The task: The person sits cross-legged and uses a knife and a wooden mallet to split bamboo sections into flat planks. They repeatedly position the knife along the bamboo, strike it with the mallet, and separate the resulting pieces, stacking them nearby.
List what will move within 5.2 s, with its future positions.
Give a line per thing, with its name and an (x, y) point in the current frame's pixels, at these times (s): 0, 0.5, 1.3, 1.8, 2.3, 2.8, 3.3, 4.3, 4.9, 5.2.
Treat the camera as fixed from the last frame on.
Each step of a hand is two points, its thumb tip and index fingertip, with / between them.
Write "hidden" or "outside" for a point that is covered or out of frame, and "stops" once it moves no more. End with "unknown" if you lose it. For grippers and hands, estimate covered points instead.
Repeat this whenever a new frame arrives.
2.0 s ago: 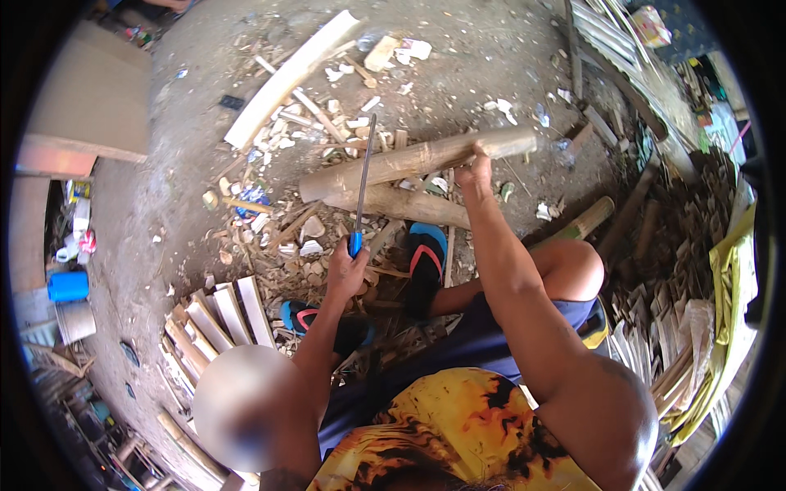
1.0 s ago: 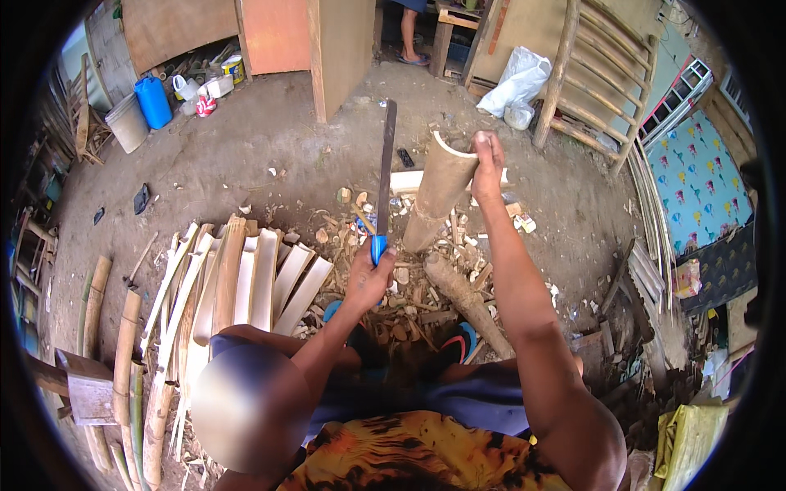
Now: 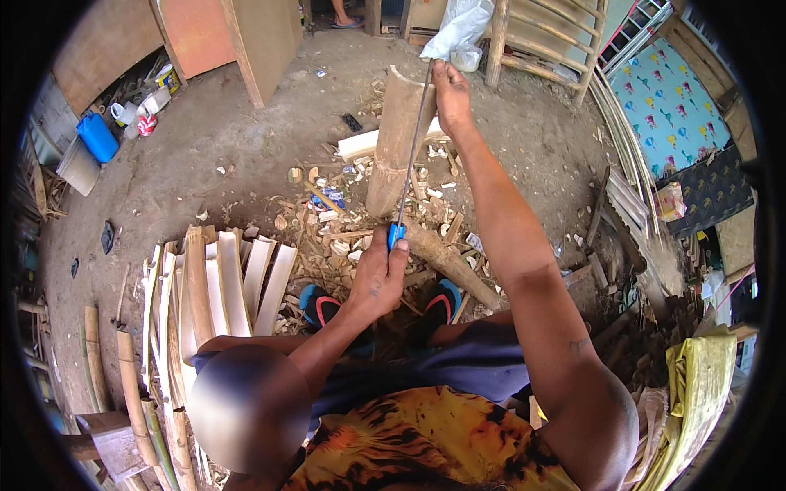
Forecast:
blue-handled knife: (410, 166) (404, 163) (381, 159) (395, 157) (402, 145) (399, 153) (406, 160) (398, 177) (375, 187) (374, 196)
wooden log mallet: (451, 263) (451, 263) (436, 252) (446, 246) (540, 95) (483, 92) (477, 92) (408, 105) (379, 130) (456, 64)
half-round bamboo section: (400, 141) (400, 141) (395, 124) (401, 122) (398, 125) (398, 130) (400, 133) (397, 131) (405, 126) (410, 130)
left hand: (402, 240)/(397, 235) (398, 238)/(389, 235) (361, 206)/(401, 211) (387, 189)/(413, 198) (401, 198)/(393, 196) (402, 191)/(408, 196) (409, 198)/(403, 197) (400, 209)/(388, 208) (370, 215)/(363, 215) (370, 221)/(361, 219)
right hand: (433, 59)/(434, 82) (429, 60)/(431, 79) (449, 283)/(464, 259) (456, 282)/(471, 262) (527, 111)/(552, 84) (489, 139)/(513, 83) (494, 149)/(507, 86) (476, 171)/(471, 112) (427, 186)/(436, 129) (441, 103)/(485, 55)

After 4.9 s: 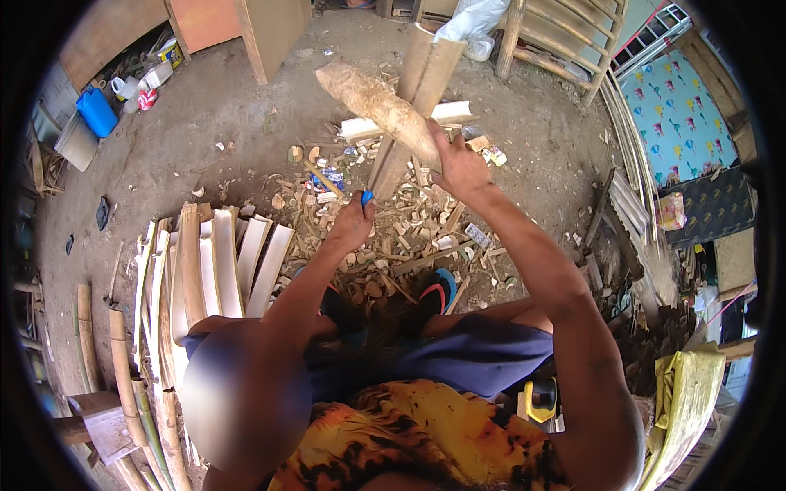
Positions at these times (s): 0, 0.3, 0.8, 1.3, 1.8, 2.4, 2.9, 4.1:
blue-handled knife: (378, 172) (376, 181) (364, 215) (360, 222) (360, 228) (383, 213) (386, 208) (368, 246)
wooden log mallet: (387, 113) (479, 54) (406, 129) (416, 193) (466, 231) stops
half-round bamboo section: (413, 110) (417, 116) (417, 114) (412, 115) (418, 118) (426, 125) (448, 136) (262, 173)
left hand: (370, 200)/(363, 199) (370, 205)/(360, 203) (367, 225)/(358, 221) (363, 233)/(353, 227) (360, 242)/(351, 231) (387, 253)/(385, 254) (371, 249)/(363, 241) (246, 147)/(232, 131)
right hand: (432, 174)/(445, 116) (455, 91)/(504, 45) (430, 203)/(452, 162) (448, 254)/(460, 226) (467, 103)/(492, 80) (446, 69)/(467, 67) (475, 100)/(495, 106) (285, 197)/(295, 203)

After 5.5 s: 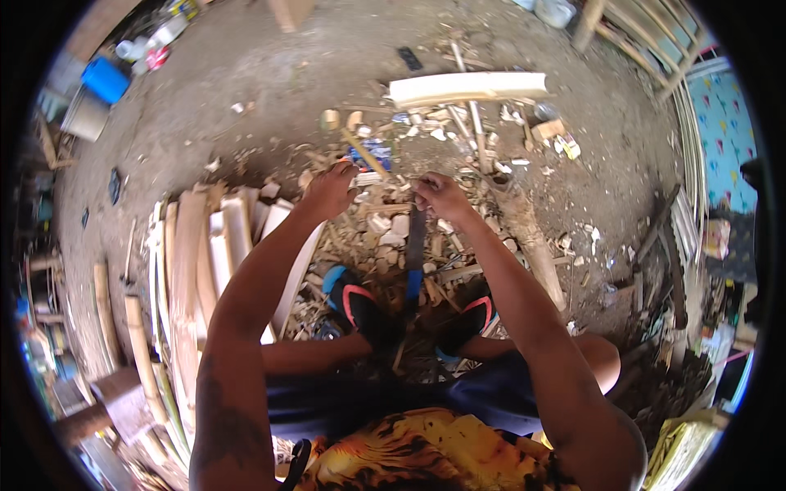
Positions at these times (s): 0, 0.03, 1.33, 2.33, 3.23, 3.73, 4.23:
blue-handled knife: (415, 255) (415, 255) (419, 245) (459, 366) (551, 284) (548, 267) (564, 229)
half-round bamboo section with pale interior: (467, 87) (467, 87) (525, 109) (475, 100) (480, 88) (480, 86) (504, 92)
left hand: (344, 193)/(346, 173) (361, 185)/(364, 164) (417, 265)/(396, 245) (452, 311)/(427, 218) (497, 302)/(495, 215) (492, 283)/(496, 204) (505, 274)/(493, 191)
right hand: (408, 185)/(410, 192) (419, 179)/(420, 186) (489, 130)/(539, 113) (598, 30)/(544, 18) (573, 11)/(547, 25) (563, 10)/(545, 16) (515, 200)/(534, 188)

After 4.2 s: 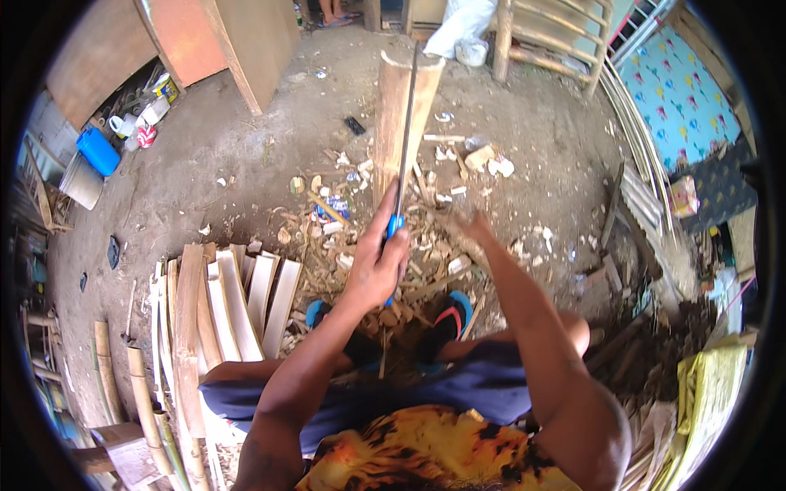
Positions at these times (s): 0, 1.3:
blue-handled knife: (403, 172) (390, 187)
wooden log mallet: (464, 239) (425, 78)
half-round bamboo section with pale interior: (403, 129) (403, 145)
left hand: (407, 232)/(390, 185) (392, 214)/(379, 182)
right hand: (455, 219)/(471, 206) (486, 154)/(496, 78)

